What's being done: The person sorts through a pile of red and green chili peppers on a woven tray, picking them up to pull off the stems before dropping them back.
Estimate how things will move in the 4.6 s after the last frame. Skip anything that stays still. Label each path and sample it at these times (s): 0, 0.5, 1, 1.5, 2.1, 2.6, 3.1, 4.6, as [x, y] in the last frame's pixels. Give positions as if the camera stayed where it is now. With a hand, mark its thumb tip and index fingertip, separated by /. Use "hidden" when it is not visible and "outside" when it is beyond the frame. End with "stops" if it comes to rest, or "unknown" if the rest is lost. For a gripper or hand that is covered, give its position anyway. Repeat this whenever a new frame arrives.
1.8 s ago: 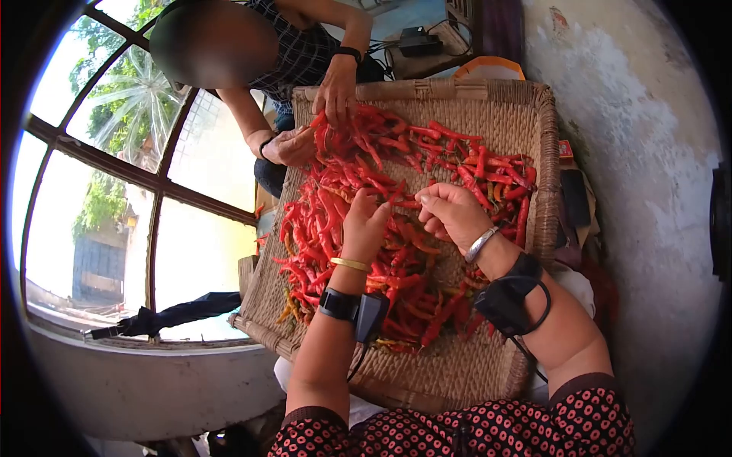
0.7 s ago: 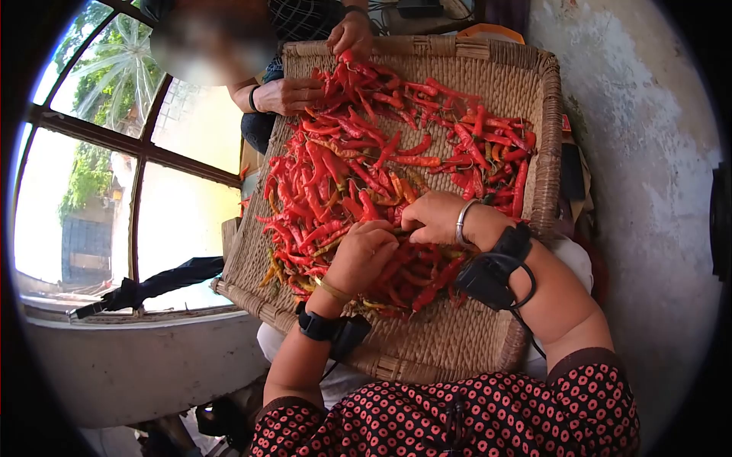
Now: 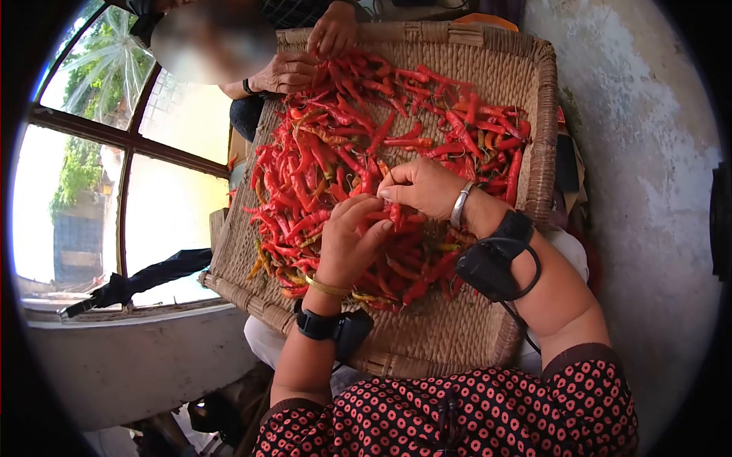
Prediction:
long orange-red chili pepper: hidden [401, 218] [401, 218] [393, 236] [384, 214] [353, 105] [372, 95] [372, 95]
slim orange chili pepper: hidden hidden hidden hidden hidden [383, 228] [368, 209] [387, 111]
left hand: [387, 225]/[378, 203] [388, 224]/[388, 209] [374, 227]/[370, 207] [372, 241]/[371, 227] [355, 216]/[352, 207] [363, 229]/[361, 216] [360, 217]/[357, 201] [344, 155]/[336, 142]
right hand: [381, 199]/[383, 202] [377, 189]/[378, 191] [382, 185]/[383, 184] [399, 230]/[395, 213] [411, 219]/[414, 212] [395, 145]/[389, 119] [379, 214]/[374, 211] [399, 192]/[401, 182]

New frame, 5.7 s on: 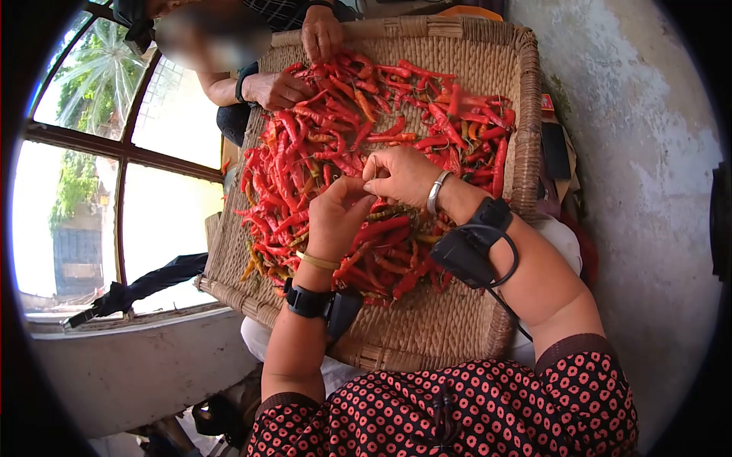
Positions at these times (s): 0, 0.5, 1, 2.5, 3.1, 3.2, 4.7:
red chili pepper: [364, 183] [362, 162] [353, 104] hidden hidden hidden hidden
curved orange chili pepper: hidden [390, 184] [383, 178] [364, 102] [373, 95] stops
slender red chili pepper: hidden hidden hidden [375, 206] [381, 193] [374, 200] [396, 101]
left hand: [369, 197]/[363, 188] [358, 198]/[360, 188] [357, 190]/[361, 180] [362, 207]/[361, 204] [367, 214]/[364, 209] [366, 211]/[365, 206] [379, 197]/[379, 180]
right hand: [368, 187]/[369, 183] [375, 152]/[374, 150] [394, 200]/[399, 188] [378, 125]/[374, 122] [372, 205]/[370, 188] [371, 200]/[367, 189] [382, 186]/[376, 173]

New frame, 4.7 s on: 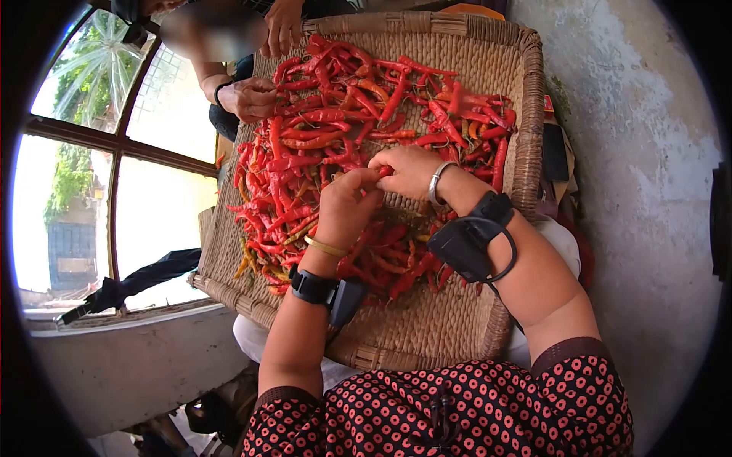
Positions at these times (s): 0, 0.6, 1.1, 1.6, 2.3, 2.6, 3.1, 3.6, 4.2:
red chili pepper: [385, 171] [394, 159] [374, 106] stops
left hand: [377, 194]/[377, 177] [364, 192]/[366, 184] [365, 191]/[362, 168] [340, 163]/[330, 137] [333, 191]/[333, 191] [360, 222]/[362, 209] [325, 253]/[330, 243] [291, 198]/[301, 183] [384, 227]/[391, 219]
right hand: [380, 183]/[374, 170] [392, 156]/[395, 157] [384, 143]/[387, 129] [383, 153]/[384, 139] [379, 168]/[380, 152] [362, 208]/[360, 193] [359, 261]/[350, 237] [411, 191]/[415, 177] [466, 159]/[467, 126]

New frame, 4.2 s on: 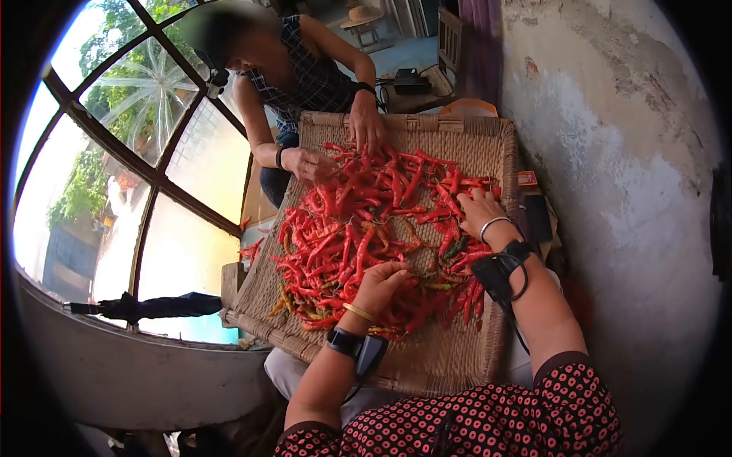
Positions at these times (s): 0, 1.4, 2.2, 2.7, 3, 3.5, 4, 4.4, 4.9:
olive green chili pepper: hidden hidden [391, 224] [394, 220] [385, 247] [388, 245] [362, 227] [369, 177] hidden
long curved red chili pepper: hidden hidden hidden hidden hidden hidden hidden [402, 264] [377, 236]
left hand: [406, 271]/[411, 267] [388, 266]/[388, 252] [385, 265]/[382, 253] [387, 271]/[386, 259] [377, 255]/[381, 241] [354, 242]/[359, 235] [399, 270]/[403, 258] [385, 261]/[390, 261] [358, 245]/[359, 236]
right hand: [464, 225]/[464, 201] [401, 236]/[397, 232] [400, 223]/[391, 221] [403, 214]/[396, 213] [389, 246]/[382, 244] [400, 239]/[393, 238] [381, 222]/[374, 219] [393, 189]/[391, 172] [389, 230]/[385, 230]

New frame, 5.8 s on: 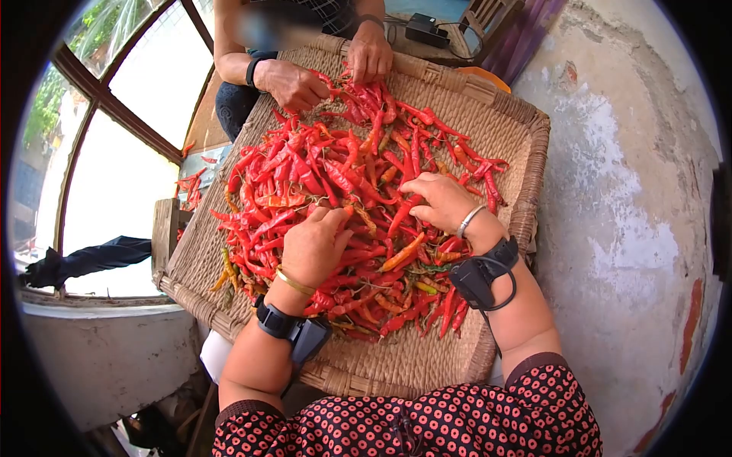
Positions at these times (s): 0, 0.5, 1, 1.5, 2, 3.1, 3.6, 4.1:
red chili pepper: hidden [391, 209] [385, 237] [418, 145] hidden hidden hidden hidden
thick red chili pepper: hidden hidden hidden hidden hidden [385, 244] [395, 235] [401, 220]
left hand: [346, 234]/[343, 217] [367, 244]/[364, 210] [377, 249]/[378, 235] [350, 223]/[352, 215] [349, 220]/[338, 206] [372, 244]/[370, 218] [376, 261]/[367, 250] [382, 275]/[382, 251]
right hand: [416, 209]/[405, 187] [401, 212]/[404, 205] [395, 241]/[393, 235] [428, 175]/[422, 166] [413, 246]/[413, 224] [412, 253]/[404, 247] [417, 196]/[410, 184] [419, 189]/[412, 183]

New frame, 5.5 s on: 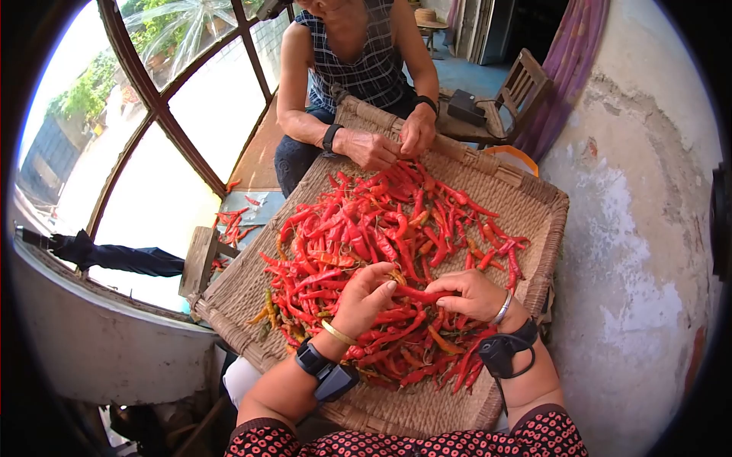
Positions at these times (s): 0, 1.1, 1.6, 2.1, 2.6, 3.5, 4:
thick red chili pepper: [421, 295] [460, 217] stops
straight orange-red chili pepper: hidden [418, 307] [414, 282] [446, 214] [441, 220] stops
glossy orange-red chili pepper: hidden hidden hidden hidden hidden [430, 296] [437, 223]
left hand: [391, 281]/[389, 263] [410, 307]/[411, 296] [386, 282]/[382, 278] [408, 330]/[404, 314] [408, 341]/[403, 329] [411, 308]/[412, 295] [408, 313]/[408, 304]
right hand: [439, 304]/[429, 293] [419, 316]/[409, 295] [432, 285]/[427, 279] [458, 250]/[461, 223] [432, 286]/[438, 272] [447, 295]/[441, 291] [431, 275]/[438, 262]

